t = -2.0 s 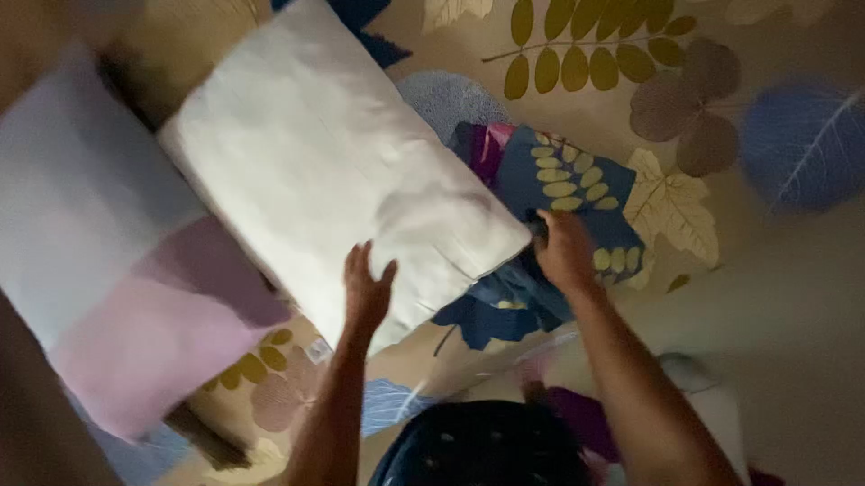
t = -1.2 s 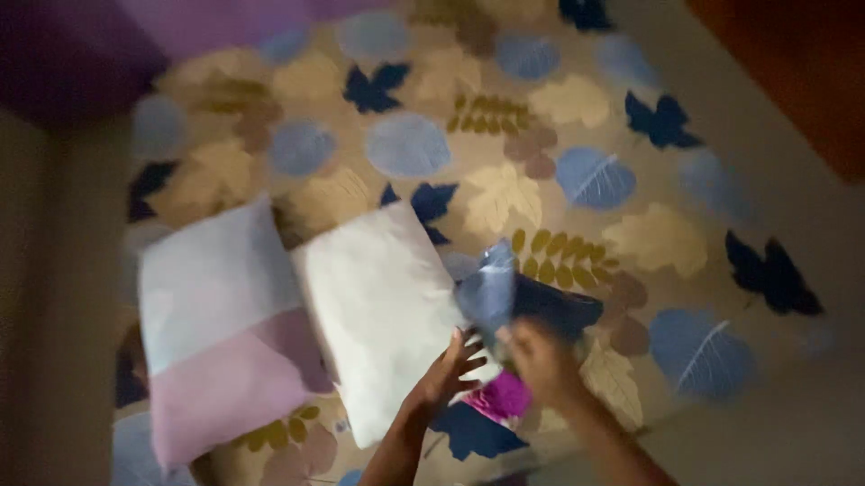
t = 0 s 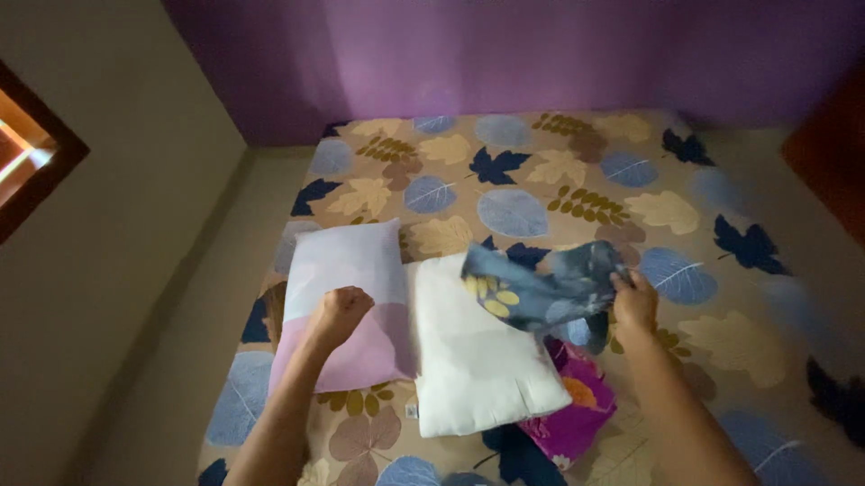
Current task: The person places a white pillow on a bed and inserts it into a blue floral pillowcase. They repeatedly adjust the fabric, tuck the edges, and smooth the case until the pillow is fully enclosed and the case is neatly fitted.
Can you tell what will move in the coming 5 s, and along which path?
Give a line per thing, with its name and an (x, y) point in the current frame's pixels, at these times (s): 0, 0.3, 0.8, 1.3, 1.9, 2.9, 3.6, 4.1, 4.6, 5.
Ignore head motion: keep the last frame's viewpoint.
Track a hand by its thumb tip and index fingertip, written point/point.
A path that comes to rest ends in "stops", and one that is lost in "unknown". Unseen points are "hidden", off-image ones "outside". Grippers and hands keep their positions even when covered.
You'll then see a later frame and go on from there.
blue leaf-print pillowcase: (541, 288) (530, 308) (504, 326) (529, 335) (571, 324) (500, 343) stops
left hand: (370, 302)/(366, 310) (490, 279)/(480, 271) (489, 290)/(489, 293) (450, 259)/(444, 249) (474, 357)/(466, 350) (509, 266)/(510, 258) (476, 268)/(479, 260) (474, 277)/(477, 271) (490, 298)/(485, 270) (470, 287)/(478, 272)
right hand: (613, 268)/(621, 263) (511, 274)/(509, 262) (571, 269)/(578, 261) (570, 299)/(608, 267) (600, 284)/(605, 268) (522, 295)/(530, 300) (535, 296)/(534, 291) (534, 297)/(535, 293) (533, 304)/(533, 297) (524, 309)/(528, 299)

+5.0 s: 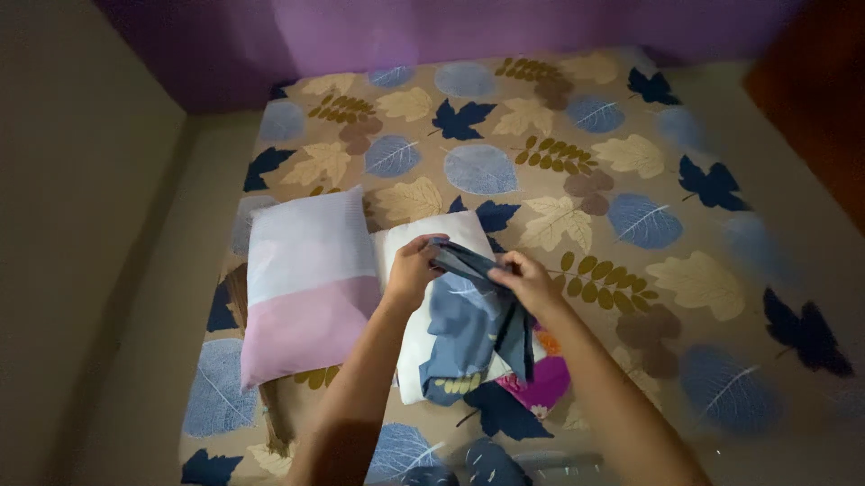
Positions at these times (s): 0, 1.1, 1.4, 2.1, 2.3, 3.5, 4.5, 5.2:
white pillow: (416, 327) (416, 327) (416, 327) (453, 297) (456, 292) (733, 264) (796, 301) (708, 345)
blue leaf-print pillowcase: (470, 317) (426, 277) (418, 270) (408, 286) (408, 299) (491, 312) (493, 295) (470, 284)
left hand: (438, 257)/(444, 241) (302, 273)/(309, 271) (292, 270)/(301, 273) (380, 378)/(367, 345) (346, 364)/(350, 366) (562, 302)/(535, 300) (474, 213)/(457, 222) (528, 282)/(516, 285)
right hand: (493, 275)/(496, 264) (548, 275)/(555, 260) (533, 235)/(531, 221) (499, 352)/(507, 347) (483, 318)/(486, 317) (701, 189)/(712, 196) (688, 290)/(699, 253) (639, 320)/(621, 283)

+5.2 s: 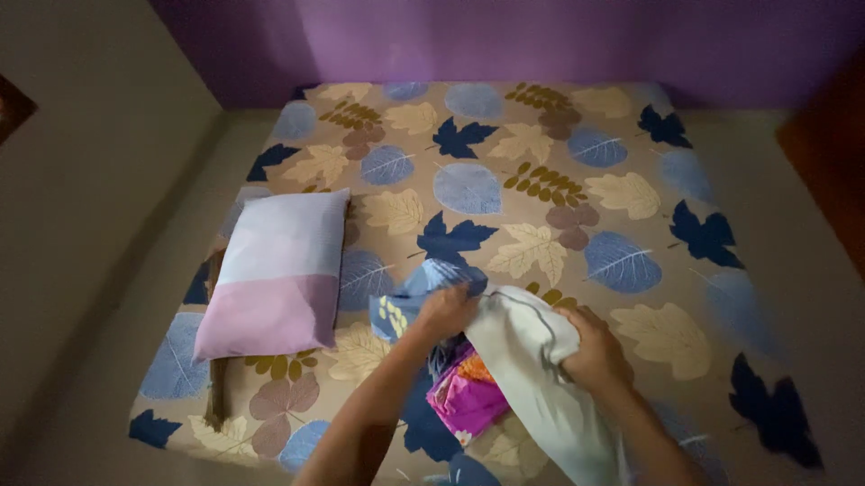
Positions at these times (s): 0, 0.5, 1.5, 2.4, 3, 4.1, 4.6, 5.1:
white pillow: (547, 385) (491, 362) (475, 380) (436, 348) (457, 360) (476, 378) (483, 364) (469, 350)
blue leaf-print pillowcase: (422, 294) (415, 283) (430, 280) (421, 259) (435, 268) (464, 274) (472, 250) (454, 259)
left hand: (474, 300)/(467, 302) (465, 292)/(457, 306) (466, 321)/(442, 276) (381, 314)/(389, 290) (434, 330)/(452, 312) (472, 336)/(491, 300) (490, 334)/(424, 267) (474, 300)/(445, 242)
right hand: (566, 352)/(556, 315) (494, 317)/(500, 288) (464, 320)/(459, 298) (533, 261)/(531, 263) (496, 293)/(471, 272) (488, 294)/(504, 254) (458, 300)/(467, 268) (493, 257)/(487, 238)

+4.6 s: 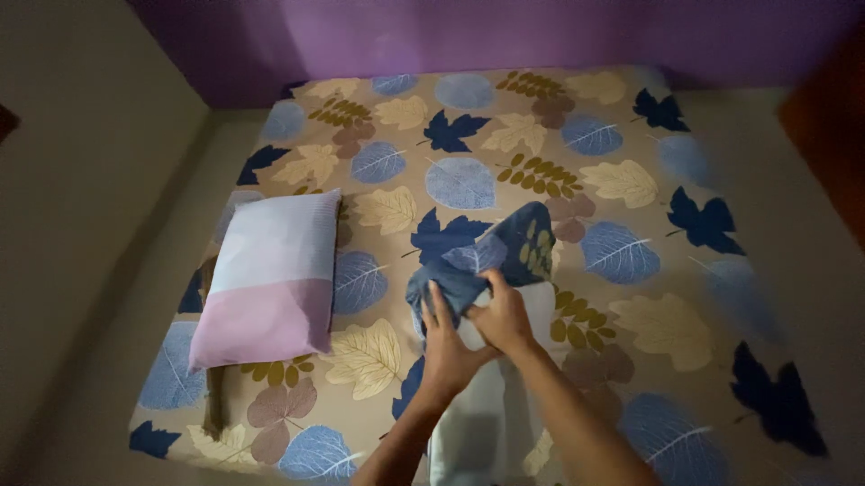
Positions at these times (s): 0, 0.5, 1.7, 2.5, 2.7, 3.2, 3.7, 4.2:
white pillow: (493, 378) (478, 364) (478, 340) (457, 345) (479, 352) (572, 377) (602, 409) (640, 410)
blue leaf-print pillowcase: (480, 259) (461, 269) (415, 217) (435, 237) (436, 219) (491, 279) (457, 330) (490, 343)
left hand: (500, 346)/(431, 277) (483, 312)/(452, 253) (382, 287)/(384, 285) (391, 368)/(397, 359) (372, 330)/(372, 320) (430, 361)/(414, 347) (486, 451)/(480, 433) (505, 435)/(497, 432)
right hand: (467, 309)/(475, 277) (501, 266)/(495, 246) (548, 275)/(570, 280) (529, 281)/(532, 288) (551, 279)/(582, 294) (610, 319)/(647, 307) (579, 432)/(573, 399) (540, 421)/(533, 410)

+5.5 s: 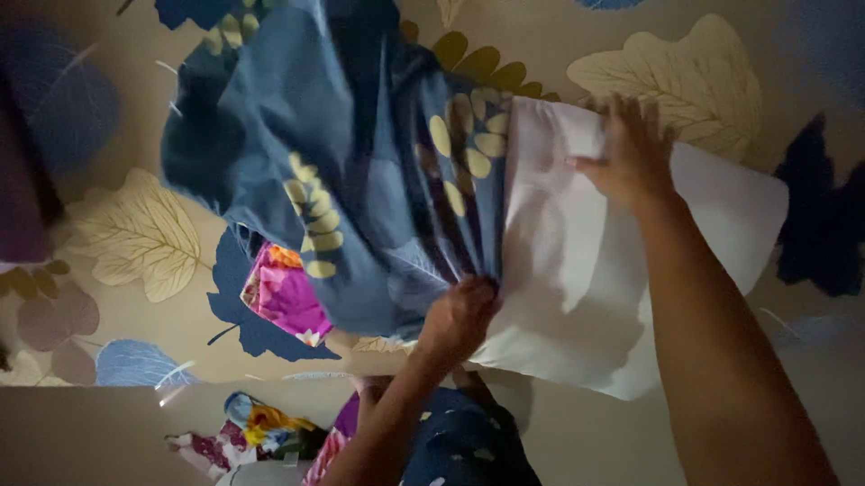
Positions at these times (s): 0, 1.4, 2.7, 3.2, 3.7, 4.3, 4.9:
white pillow: (588, 243) (615, 280) (538, 211) (543, 212) (526, 238) (567, 334) (586, 333)
blue leaf-print pillowcase: (351, 169) (282, 125) (338, 158) (309, 160) (314, 202) (293, 214) (320, 231)
left hand: (483, 300)/(484, 282) (431, 212)/(432, 182) (398, 292)/(393, 287) (409, 238)/(392, 215) (399, 372)/(398, 374) (368, 196)/(367, 171) (480, 268)/(476, 254)
right hand: (572, 162)/(607, 100) (492, 311)/(478, 249) (484, 296)/(480, 278) (496, 216)/(503, 174) (490, 157)/(540, 103) (465, 319)/(483, 276) (465, 306)/(456, 285)

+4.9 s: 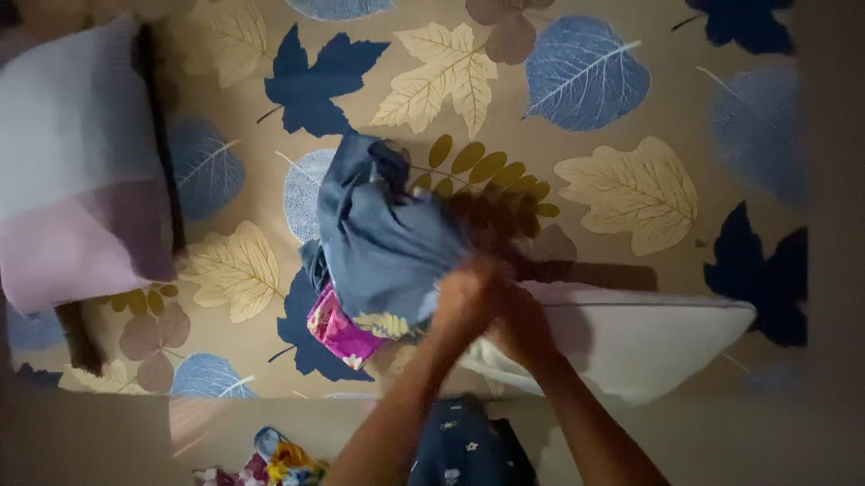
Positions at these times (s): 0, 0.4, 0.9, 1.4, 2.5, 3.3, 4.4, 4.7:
white pillow: (581, 331) (575, 319) (581, 316) (582, 321) (527, 250) (578, 240) (486, 356) (482, 336)
blue leaf-print pillowcase: (385, 243) (387, 228) (397, 240) (408, 233) (430, 165) (446, 168) outside outside
left hand: (501, 277)/(498, 269) (464, 269)/(438, 243) (481, 289)/(469, 272) (504, 299)/(492, 288) (438, 314)/(416, 293) (438, 277)/(436, 278) (493, 172)/(494, 113) (551, 147)/(560, 60)
right hand: (488, 308)/(481, 295) (484, 300)/(508, 257) (500, 292)/(527, 232) (494, 278)/(527, 231) (539, 239)/(551, 201) (528, 283)/(536, 250) (465, 298)/(602, 188) (567, 51)/outside

